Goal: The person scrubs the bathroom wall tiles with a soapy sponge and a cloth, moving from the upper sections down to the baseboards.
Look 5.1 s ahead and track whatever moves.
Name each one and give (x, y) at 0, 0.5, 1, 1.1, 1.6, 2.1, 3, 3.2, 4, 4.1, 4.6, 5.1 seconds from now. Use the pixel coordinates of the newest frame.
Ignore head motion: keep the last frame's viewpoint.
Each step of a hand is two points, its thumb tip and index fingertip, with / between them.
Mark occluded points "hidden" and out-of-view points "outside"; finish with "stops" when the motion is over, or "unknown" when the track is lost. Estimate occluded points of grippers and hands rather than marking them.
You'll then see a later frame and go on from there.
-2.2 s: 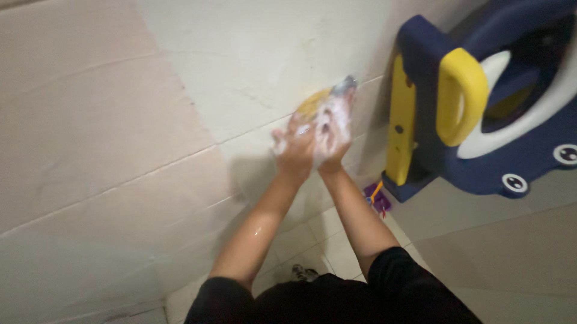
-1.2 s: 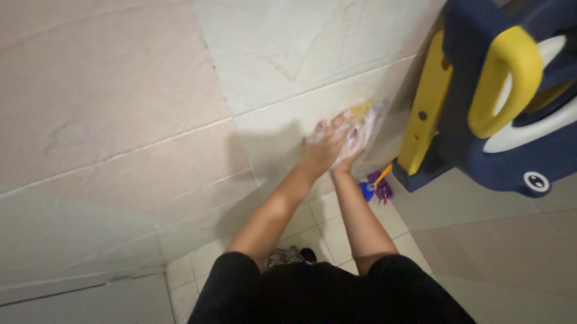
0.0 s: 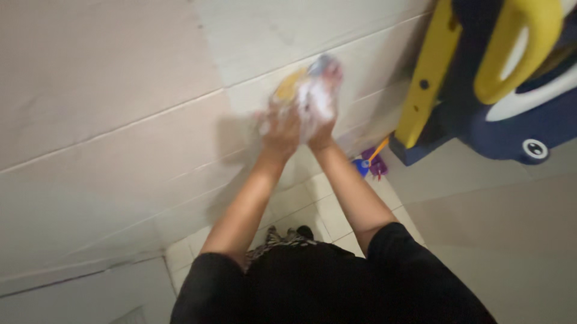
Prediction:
yellow soapy sponge: (288, 91) (378, 107) (293, 142) (269, 150) (169, 187) (177, 188) (107, 206) (120, 203) (131, 190) (120, 178) outside outside
gray scouring cloth: (324, 72) (385, 115) (324, 134) (301, 141) (205, 176) (202, 182) (155, 193) (165, 186) (188, 170) (186, 153) outside outside
left hand: (298, 119)/(298, 103) (360, 129)/(367, 116) (294, 164)/(295, 153) (279, 170)/(278, 159) (206, 193)/(191, 180) (196, 206)/(196, 199) (130, 221)/(122, 212) (140, 219)/(135, 211) (158, 216)/(147, 201) (154, 211)/(142, 191) outside outside
right hand: (303, 100)/(314, 80) (372, 120)/(369, 108) (306, 150)/(317, 137) (284, 154)/(294, 141) (200, 199)/(193, 181) (195, 202)/(190, 187) (149, 211)/(142, 193) (154, 201)/(154, 183) (171, 179)/(180, 163) (160, 170)/(175, 153) outside outside

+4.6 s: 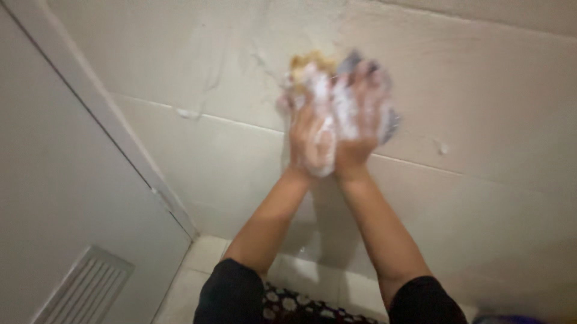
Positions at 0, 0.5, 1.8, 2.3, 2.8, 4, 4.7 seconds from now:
yellow soapy sponge: (309, 72) (329, 107) (164, 26) (209, 152) (231, 178) (216, 149) (214, 159)
gray scouring cloth: (365, 90) (365, 122) (207, 34) (227, 148) (244, 175) (242, 140) (237, 154)
left hand: (328, 128)/(330, 99) (342, 148)/(338, 116) (200, 61)/(186, 37) (231, 153)/(219, 140) (232, 181)/(237, 167) (234, 159)/(231, 150) (228, 167)/(224, 151)
right hand: (327, 100)/(345, 76) (344, 137)/(364, 124) (189, 58)/(171, 23) (217, 160)/(204, 145) (244, 191)/(224, 178) (228, 160)/(217, 141) (228, 178)/(214, 155)

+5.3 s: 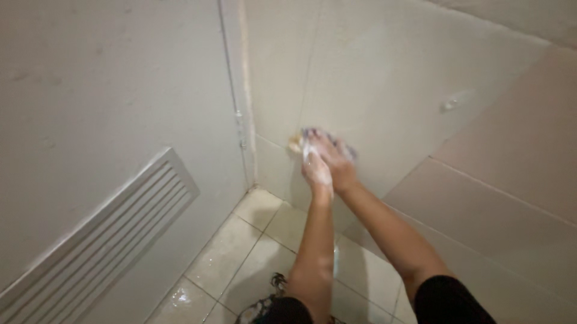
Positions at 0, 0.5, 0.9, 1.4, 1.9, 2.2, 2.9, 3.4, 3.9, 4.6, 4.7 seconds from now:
yellow soapy sponge: (298, 143) (363, 84) (376, 147) (292, 129) (299, 163) (329, 142) (351, 144) (343, 153) (391, 56) (325, 166) (324, 168)
gray scouring cloth: (329, 145) (405, 99) (405, 169) (331, 145) (341, 170) (374, 153) (378, 165) (367, 171) (441, 78) (357, 182) (355, 184)
left hand: (321, 150)/(311, 136) (384, 142)/(382, 111) (390, 192)/(390, 162) (326, 155)/(311, 136) (328, 175)/(314, 161) (371, 175)/(351, 151) (370, 177)/(372, 158) (373, 189)/(369, 167) (424, 123)/(417, 85) (347, 189)/(341, 172) (359, 198)/(347, 175)
right hand: (314, 159)/(312, 139) (359, 110)/(384, 89) (373, 181)/(369, 160) (303, 149)/(316, 135) (321, 179)/(321, 163) (353, 163)/(366, 148) (353, 168)/(377, 157) (352, 177)/(359, 164) (398, 92)/(435, 71) (340, 189)/(344, 176) (338, 191)/(343, 176)

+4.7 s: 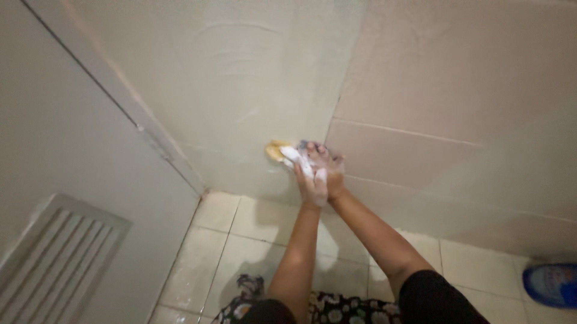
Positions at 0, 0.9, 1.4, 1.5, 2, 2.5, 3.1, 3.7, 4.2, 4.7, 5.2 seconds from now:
yellow soapy sponge: (279, 151) (513, 139) (434, 99) (374, 80) outside hidden outside (469, 64) (505, 99) (544, 195) (544, 178)
gray scouring cloth: (318, 154) (515, 156) (485, 119) (438, 88) outside hidden outside (521, 82) (562, 125) (530, 170) (514, 192)
left hand: (322, 171)/(305, 150) (505, 207)/(537, 161) (448, 167)/(446, 134) (423, 138)/(412, 106) (527, 53)/(530, 4) unknown
right hand: (305, 167)/(305, 151) (416, 155)/(444, 142) (418, 130)/(452, 112) (397, 111)/(427, 84) (559, 10)/outside unknown

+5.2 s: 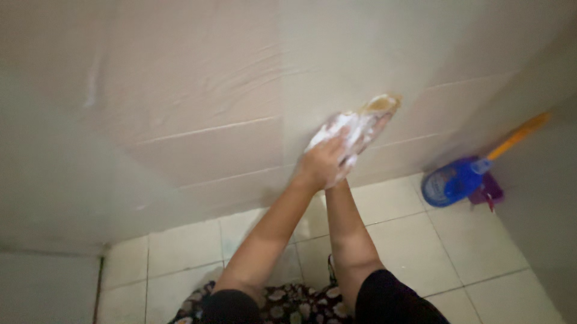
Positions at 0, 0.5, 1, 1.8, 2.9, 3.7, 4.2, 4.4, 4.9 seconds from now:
yellow soapy sponge: (377, 108) (222, 153) (290, 108) (250, 123) (129, 135) (177, 178) (139, 147) (144, 176) (215, 160)
gray scouring cloth: (377, 125) (255, 151) (303, 118) (271, 132) (179, 131) (211, 170) (178, 147) (180, 168) (239, 159)
left hand: (350, 161)/(351, 136) (242, 173)/(234, 162) (245, 164)/(230, 145) (156, 189)/(133, 182) (142, 198)/(123, 194) (138, 209)/(127, 204) (146, 218)/(140, 213) (155, 216)/(148, 211) (160, 220)/(147, 219)
right hand: (338, 137)/(329, 122) (237, 164)/(243, 147) (276, 129)/(286, 116) (245, 137)/(264, 120) (159, 146)/(151, 123) (198, 177)/(187, 176) (159, 157)/(151, 142) (173, 186)/(156, 179) (230, 174)/(218, 166)

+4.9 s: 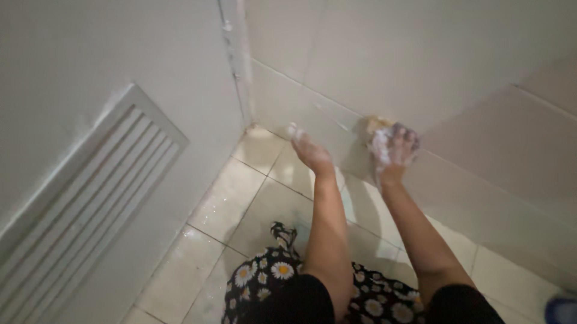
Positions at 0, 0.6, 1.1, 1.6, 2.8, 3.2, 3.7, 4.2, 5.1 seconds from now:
yellow soapy sponge: (380, 129) (272, 65) (366, 122) (269, 73) (352, 146) (266, 95) (321, 152) (306, 91) (338, 105)
gray scouring cloth: (401, 143) (302, 75) (393, 137) (302, 88) (375, 158) (295, 108) (346, 161) (337, 110) (366, 124)
left hand: (312, 141)/(305, 133) (273, 132)/(269, 124) (272, 125)/(270, 120) (265, 134)/(265, 128) (281, 148)/(269, 143) (275, 143)/(265, 139) (281, 154)/(286, 152) (291, 158)/(294, 154) (294, 163)/(296, 164)
right hand: (379, 149)/(379, 136) (299, 87)/(275, 63) (373, 136)/(375, 122) (296, 96)/(278, 77) (364, 166)/(359, 151) (283, 122)/(273, 105) (346, 172)/(330, 161) (325, 119)/(314, 101) (345, 122)/(344, 108)

